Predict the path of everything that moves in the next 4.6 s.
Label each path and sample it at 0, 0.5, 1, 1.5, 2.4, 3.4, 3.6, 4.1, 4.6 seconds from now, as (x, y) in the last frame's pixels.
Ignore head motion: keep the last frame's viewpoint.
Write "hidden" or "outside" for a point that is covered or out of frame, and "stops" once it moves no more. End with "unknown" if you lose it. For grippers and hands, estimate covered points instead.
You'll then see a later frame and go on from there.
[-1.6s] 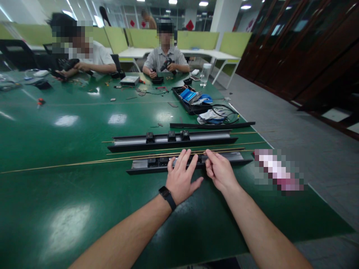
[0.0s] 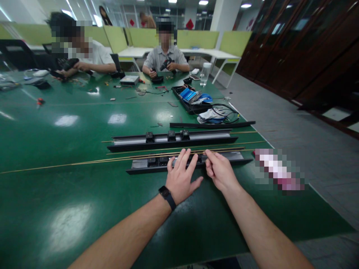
thin brass rod: (174, 155) (174, 154) (176, 154) (177, 153) (179, 153) stops

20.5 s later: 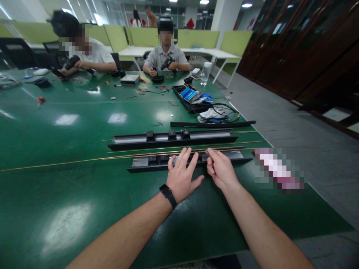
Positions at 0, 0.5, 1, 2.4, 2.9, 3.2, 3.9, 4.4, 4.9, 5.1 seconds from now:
thin brass rod: (201, 151) (202, 151) (203, 151) (206, 150) stops

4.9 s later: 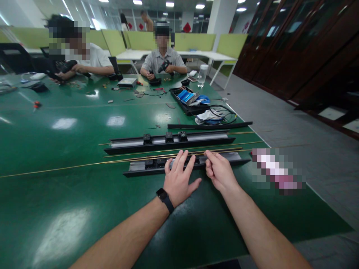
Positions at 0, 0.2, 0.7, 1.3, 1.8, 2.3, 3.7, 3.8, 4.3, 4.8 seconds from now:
thin brass rod: (206, 152) (206, 153) (206, 153) (207, 152) (208, 152) (209, 152) (212, 152) stops

